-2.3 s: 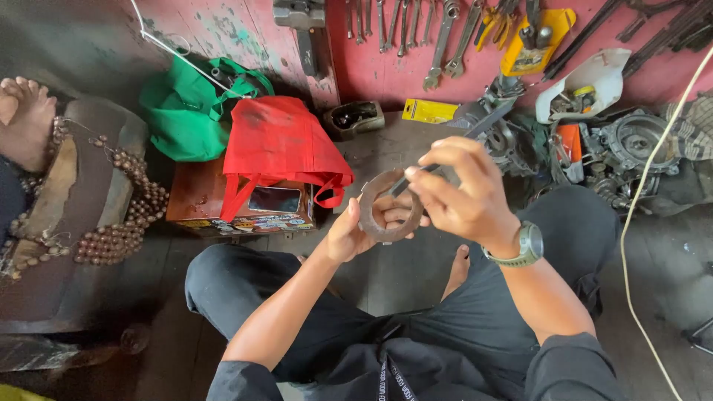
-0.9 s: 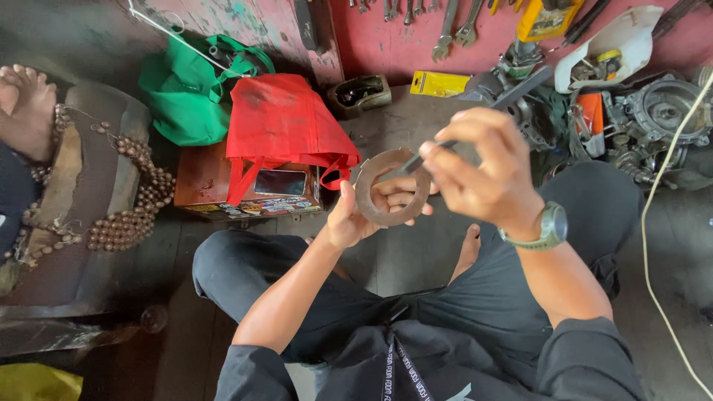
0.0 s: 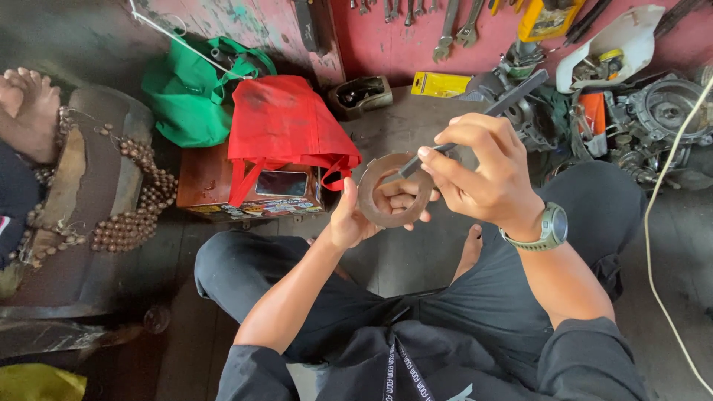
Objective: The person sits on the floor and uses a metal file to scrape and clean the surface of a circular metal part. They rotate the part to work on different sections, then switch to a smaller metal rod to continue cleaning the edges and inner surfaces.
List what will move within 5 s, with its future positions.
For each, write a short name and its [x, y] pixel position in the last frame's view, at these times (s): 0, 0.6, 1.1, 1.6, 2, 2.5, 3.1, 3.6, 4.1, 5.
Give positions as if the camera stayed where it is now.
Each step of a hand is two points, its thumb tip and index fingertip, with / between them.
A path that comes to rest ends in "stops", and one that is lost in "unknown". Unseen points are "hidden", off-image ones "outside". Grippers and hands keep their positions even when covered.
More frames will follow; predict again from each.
metal clutch plate ring: [396, 190] [393, 189] [385, 184] [380, 178] [376, 165] [378, 165] [384, 172] [386, 177] [381, 180] [377, 182]
thin flat dark metal file: [470, 125] [471, 121] [520, 96] [489, 114] [466, 131] [441, 164] [442, 167] [436, 175] [440, 169] [439, 176]
left hand: [335, 181]/[405, 162] [335, 176]/[409, 167] [328, 167]/[397, 158] [325, 161]/[390, 150] [326, 158]/[379, 135] [341, 169]/[382, 136] [362, 190]/[379, 130] [372, 211]/[375, 135] [370, 217]/[368, 142] [366, 227]/[360, 151]
right hand: [426, 154]/[423, 151] [429, 147]/[422, 149] [472, 111]/[457, 111] [477, 115]/[469, 100] [457, 136]/[464, 123] [437, 158]/[431, 153] [421, 174]/[412, 172] [417, 173]/[408, 178] [426, 165]/[414, 170] [421, 172]/[409, 178]

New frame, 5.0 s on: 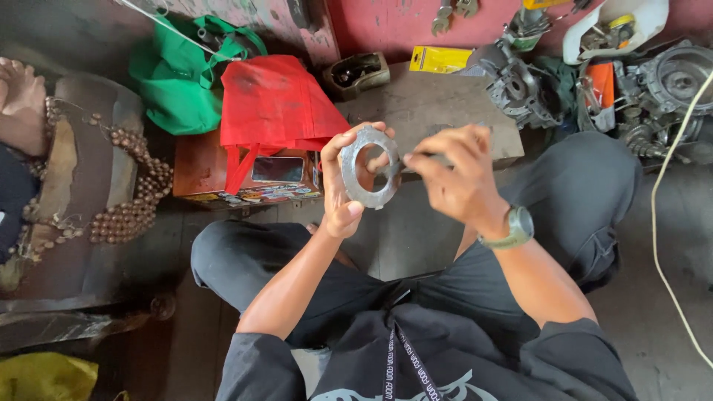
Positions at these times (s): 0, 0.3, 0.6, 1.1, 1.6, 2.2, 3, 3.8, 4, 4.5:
metal clutch plate ring: [370, 166] [365, 165] [360, 164] [361, 164] [360, 160] [359, 163] [368, 167] [376, 173] [379, 175] [384, 179]
thin flat dark metal file: [435, 158] [434, 159] [435, 154] [430, 164] [432, 162] [442, 157] [443, 157] [455, 147] [453, 148] [447, 152]
left hand: [360, 214]/[352, 135] [353, 204]/[348, 131] [336, 201]/[341, 126] [323, 180]/[342, 124] [316, 162]/[351, 110] [317, 159]/[357, 111] [329, 161]/[369, 120] [337, 162]/[382, 127] [345, 162]/[390, 130] [351, 162]/[396, 135]
right hand: [416, 154]/[404, 161] [416, 155]/[404, 161] [413, 161]/[400, 165] [409, 167]/[391, 171] [405, 168]/[393, 171] [410, 165]/[402, 168] [416, 162]/[402, 165] [429, 152]/[413, 154] [428, 154]/[413, 159] [421, 159]/[405, 163]

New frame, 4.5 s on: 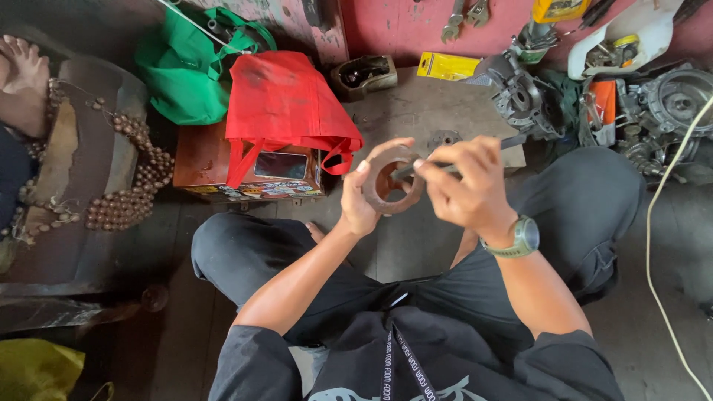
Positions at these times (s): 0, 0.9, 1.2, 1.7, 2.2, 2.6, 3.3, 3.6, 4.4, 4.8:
metal clutch plate ring: [393, 180] [388, 178] [387, 172] [389, 176] [392, 177] [396, 180] [401, 187] [402, 189] stops
thin flat dark metal file: [459, 157] [442, 137] [432, 131] [440, 129] [450, 129] [445, 136] [447, 136] stops
left hand: [362, 162]/[408, 137] [358, 157]/[403, 134] [354, 153]/[396, 131] [361, 153]/[401, 136] [366, 156]/[406, 138] [370, 156]/[410, 140] [372, 161]/[414, 159] [374, 163]/[413, 167] [379, 163]/[412, 182] [381, 162]/[412, 184]
right hand: [432, 163]/[417, 166] [416, 144]/[403, 153] [408, 145]/[387, 152] [411, 145]/[400, 154] [426, 137]/[407, 144] [416, 147]/[406, 158] [417, 147]/[407, 153] [417, 147]/[406, 156] [412, 156]/[405, 157] [419, 156]/[404, 163]

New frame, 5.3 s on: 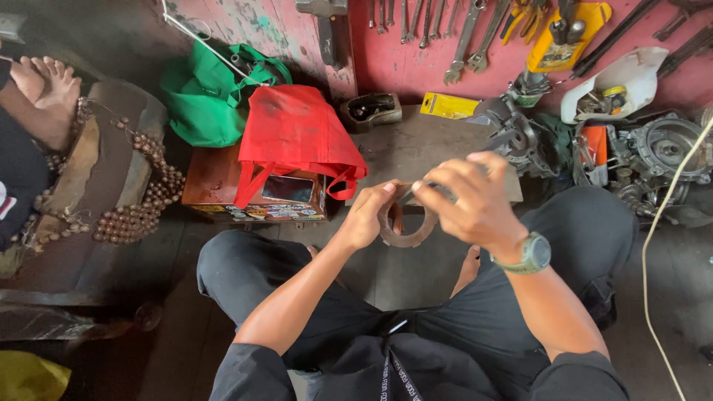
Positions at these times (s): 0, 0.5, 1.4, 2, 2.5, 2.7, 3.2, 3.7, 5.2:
thin flat dark metal file: [456, 167] [464, 161] [467, 161] [463, 165] [466, 164] [476, 156] [462, 165] [472, 160] [475, 159]
left hand: [388, 184]/[416, 198] [384, 184]/[415, 197] [385, 180]/[418, 188] [381, 176]/[416, 182] [380, 177]/[418, 179] [382, 179]/[421, 179] [384, 180]/[421, 181] [381, 180]/[420, 180] [377, 178]/[417, 174]
right hand: [434, 181]/[415, 186] [450, 169]/[424, 178] [449, 176]/[425, 182] [445, 174]/[422, 181] [448, 172]/[422, 180] [455, 164]/[432, 172] [444, 176]/[420, 182] [452, 169]/[432, 177] [453, 169]/[432, 174]

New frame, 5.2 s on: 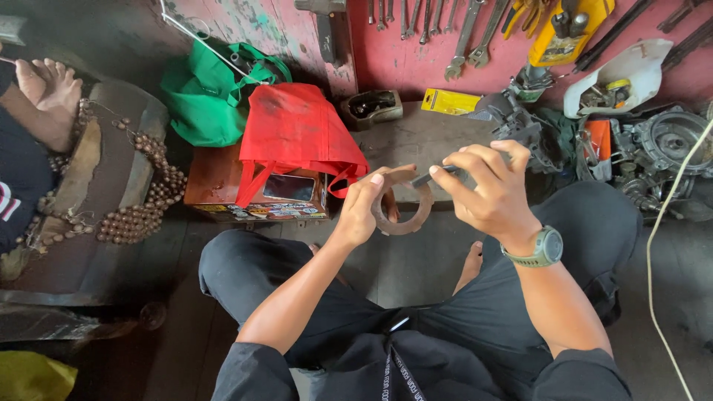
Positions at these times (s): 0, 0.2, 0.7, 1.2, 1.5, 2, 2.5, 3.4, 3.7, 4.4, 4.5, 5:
metal clutch plate ring: [401, 204] [402, 204] [402, 202] [408, 202] [405, 194] [408, 189] [401, 183] [391, 181] [396, 183] stops
thin flat dark metal file: [475, 155] [464, 160] [465, 162] [478, 161] [476, 140] [469, 148] [459, 135] [442, 112] stops
left hand: [376, 175]/[417, 171] [378, 175]/[417, 171] [377, 173]/[416, 168] [378, 172]/[415, 160] [372, 169]/[403, 150] [388, 170]/[407, 147] [373, 163]/[397, 143] [348, 167]/[380, 137] [355, 174]/[395, 145] [353, 180]/[396, 138] stops
right hand: [453, 165]/[432, 171] [444, 170]/[422, 177] [443, 172]/[422, 177] [459, 163]/[440, 167] [447, 149]/[444, 157] [435, 161]/[432, 164] [425, 162]/[431, 157] [415, 149]/[409, 143] [417, 150]/[411, 144] [414, 155]/[413, 139] [414, 148]/[416, 138] [412, 154]/[414, 145]

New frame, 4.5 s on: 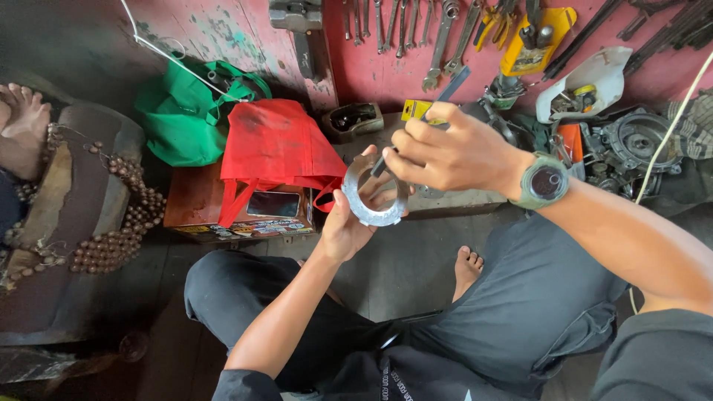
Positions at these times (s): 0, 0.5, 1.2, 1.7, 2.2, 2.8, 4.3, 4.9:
thin flat dark metal file: [421, 121] [417, 125] [419, 122] [412, 132] [413, 134] [416, 132] [418, 137] [421, 136]
left hand: [334, 193]/[373, 147] [334, 191]/[372, 149] [329, 189]/[379, 150] [333, 190]/[381, 155] [331, 189]/[382, 159] [333, 183]/[384, 153] [335, 190]/[384, 157] [337, 189]/[389, 159]
right hand: [392, 158]/[393, 148] [390, 164]/[391, 155] [398, 147]/[396, 150] [391, 165]/[391, 165] [396, 165]/[396, 164] [398, 157]/[397, 161] [397, 168]/[398, 170] [401, 165]/[404, 168]

